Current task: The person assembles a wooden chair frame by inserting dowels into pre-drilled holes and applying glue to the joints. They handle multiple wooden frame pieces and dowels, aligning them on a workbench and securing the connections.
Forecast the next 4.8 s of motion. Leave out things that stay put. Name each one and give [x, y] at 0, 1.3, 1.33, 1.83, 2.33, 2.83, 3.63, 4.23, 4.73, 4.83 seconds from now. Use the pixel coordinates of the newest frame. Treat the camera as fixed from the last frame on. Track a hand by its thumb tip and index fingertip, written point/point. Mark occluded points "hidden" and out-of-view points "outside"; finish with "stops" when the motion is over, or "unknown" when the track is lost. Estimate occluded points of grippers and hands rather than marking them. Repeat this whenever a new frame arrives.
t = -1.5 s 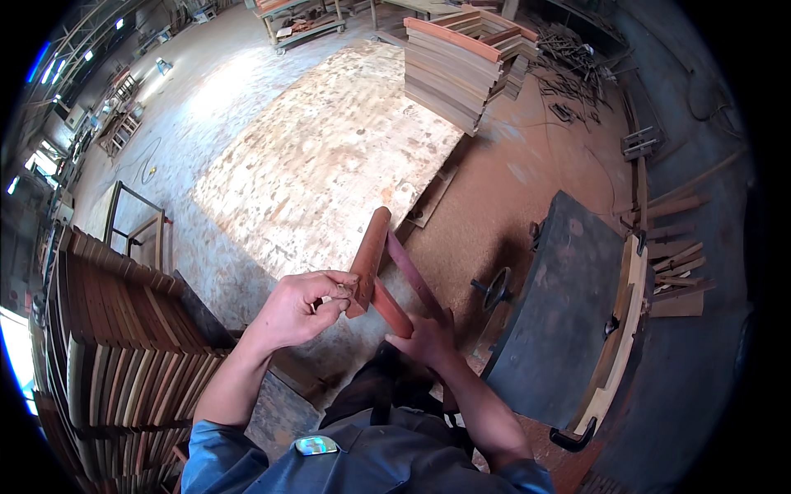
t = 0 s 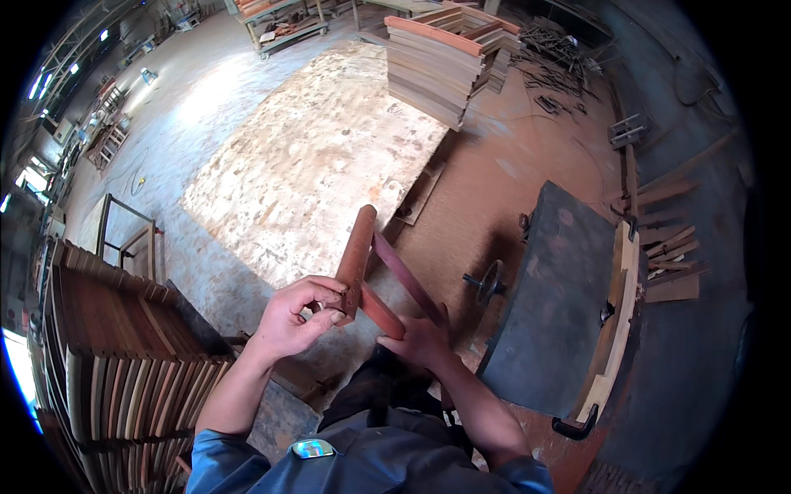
reddish wooden chair frame: [388, 289] [683, 443] [676, 456] [624, 493] [651, 430] [669, 347] [666, 228] [605, 132] [530, 62] [514, 52]
left hand: [332, 314]/[336, 301] [415, 337]/[417, 328] [427, 346]/[428, 339] [596, 413]/[595, 411] [648, 377]/[649, 376] [663, 339]/[663, 341] [661, 225]/[665, 231] [633, 168]/[632, 174] [546, 83]/[547, 81] [525, 66]/[523, 61]
right hand: [381, 341]/[396, 329] [668, 475]/[672, 459] unknown

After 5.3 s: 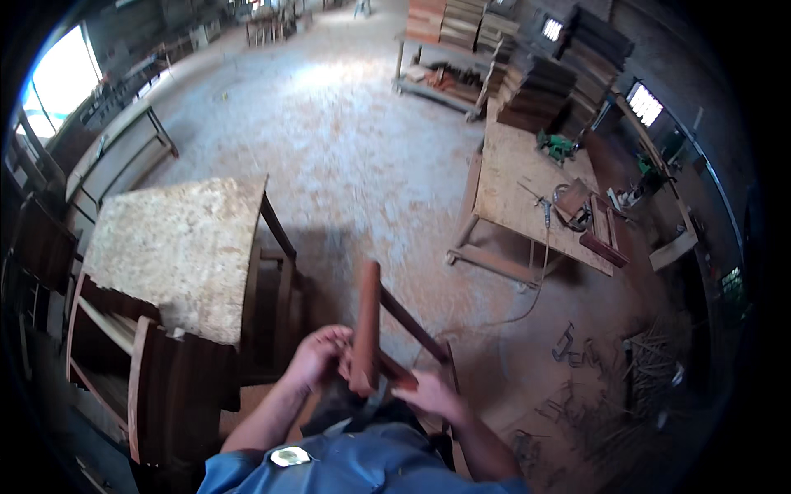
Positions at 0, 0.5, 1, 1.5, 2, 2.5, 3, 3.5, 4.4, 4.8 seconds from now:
reddish wooden chair frame: [395, 346] [367, 160] [325, 80] [289, 66] [284, 47] [298, 28] [305, 12] [308, 10] [314, 4] outside
left hand: [341, 344]/[352, 335] [327, 144]/[341, 150] [306, 73]/[311, 78] [283, 65]/[285, 66] [273, 43]/[275, 44] [295, 27]/[295, 28] [300, 10]/[300, 11] [306, 8]/[306, 10] [309, 2]/[310, 4] outside
right hand: [394, 392]/[406, 382] [375, 182]/[385, 179] [336, 96]/[338, 97] [394, 90]/[395, 93] [368, 66]/[368, 68] [368, 44]/[367, 46] [360, 28]/[360, 30] [359, 28]/[359, 29] [354, 7]/[353, 8] [355, 13]/[355, 14]

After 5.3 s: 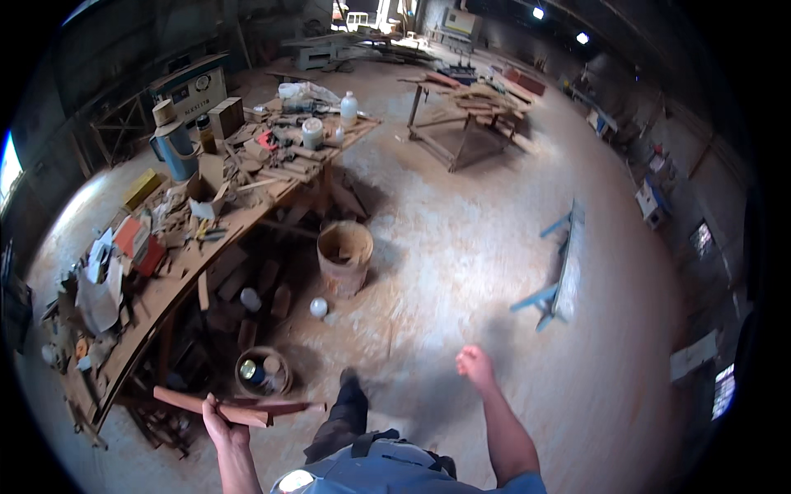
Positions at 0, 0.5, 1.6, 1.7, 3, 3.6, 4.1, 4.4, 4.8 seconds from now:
reddish wooden chair frame: [237, 408] [270, 322] [357, 277] [356, 285] [362, 480] outside outside hidden hidden
small white glue bottle: [339, 135] [339, 135] [347, 137] [352, 133] [167, 214] [146, 440] outside hidden hidden
left hand: [210, 395]/[217, 397] [241, 330]/[250, 332] [303, 277]/[312, 287] [307, 285]/[315, 295] outside outside outside unknown
right hand: [461, 357]/[460, 353] [387, 212]/[388, 209] [347, 140]/[346, 141] [352, 134]/[350, 136] [171, 212]/[156, 218] [154, 438]/[149, 434] outside/[121, 491] unknown

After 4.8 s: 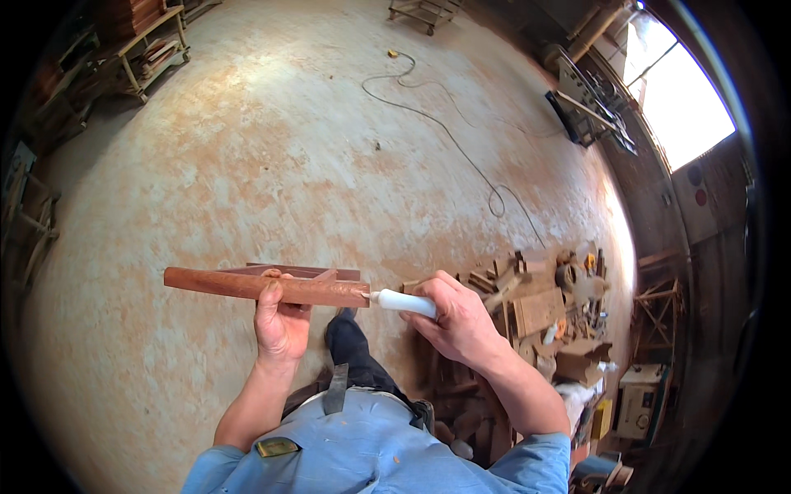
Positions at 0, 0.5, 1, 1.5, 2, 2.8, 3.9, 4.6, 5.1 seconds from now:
reddish wooden chair frame: [272, 283] [288, 150] [288, 77] [301, 46] [332, 23] [344, 3] [337, 1] outside outside
small white glue bottle: [405, 303] [398, 142] [369, 55] [367, 25] [387, 6] outside outside outside outside
left hand: [276, 286]/[274, 274] [285, 147]/[287, 146] [289, 74]/[290, 77] [305, 43]/[306, 46] [333, 21]/[333, 23] [347, 1]/[348, 4] outside/[339, 2] outside outside
right hand: [410, 315]/[419, 299] [399, 151]/[406, 137] [369, 59]/[380, 53] [368, 25]/[378, 25] [388, 5]/[396, 6] outside outside outside outside

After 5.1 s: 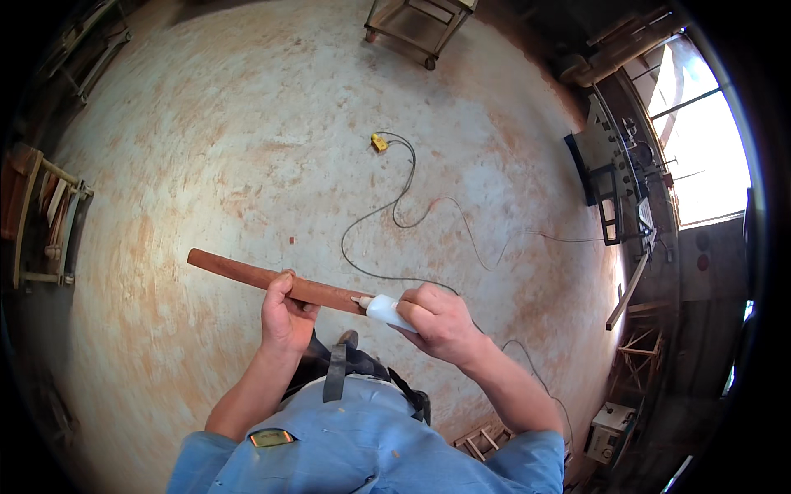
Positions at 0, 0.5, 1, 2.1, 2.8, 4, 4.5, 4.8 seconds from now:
reddish wooden chair frame: [279, 282] [235, 174] [259, 104] [310, 2] outside outside outside outside
small white glue bottle: [391, 312] [350, 218] [355, 132] [372, 15] outside outside [504, 10] [496, 3]
left hand: [286, 276]/[289, 273] [244, 185]/[248, 185] [257, 120]/[260, 121] [305, 16]/[308, 18] outside outside outside outside/[434, 5]
right hand: [397, 325]/[404, 312] [359, 233]/[361, 214] [369, 144]/[368, 125] [377, 22]/[380, 12] outside outside [502, 10]/[504, 12] [493, 2]/[495, 4]

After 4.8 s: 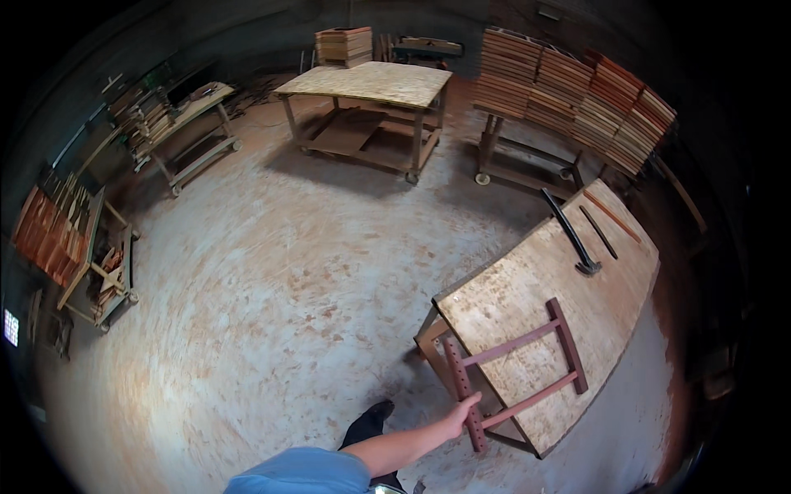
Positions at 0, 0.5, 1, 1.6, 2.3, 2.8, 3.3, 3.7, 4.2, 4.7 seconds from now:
reddish wooden chair frame: [517, 374] [533, 364] stops
small white glue bottle: outside outside [533, 465] [525, 477] [523, 485] outside outside outside stops
small wood chip: hidden hidden hidden [464, 416] [471, 433] [474, 457] [472, 471] [474, 477] stops
left hand: [480, 393]/[480, 402] [468, 408]/[468, 415] [448, 392]/[456, 385] [464, 419]/[471, 416] [470, 435]/[472, 433] [473, 455]/[475, 458] [472, 467]/[475, 467] [473, 474]/[475, 473] stops
right hand: outside [533, 491]/[535, 488] [527, 471]/[533, 463] [515, 482]/[524, 478] [512, 490]/[522, 486] outside outside outside outside outside

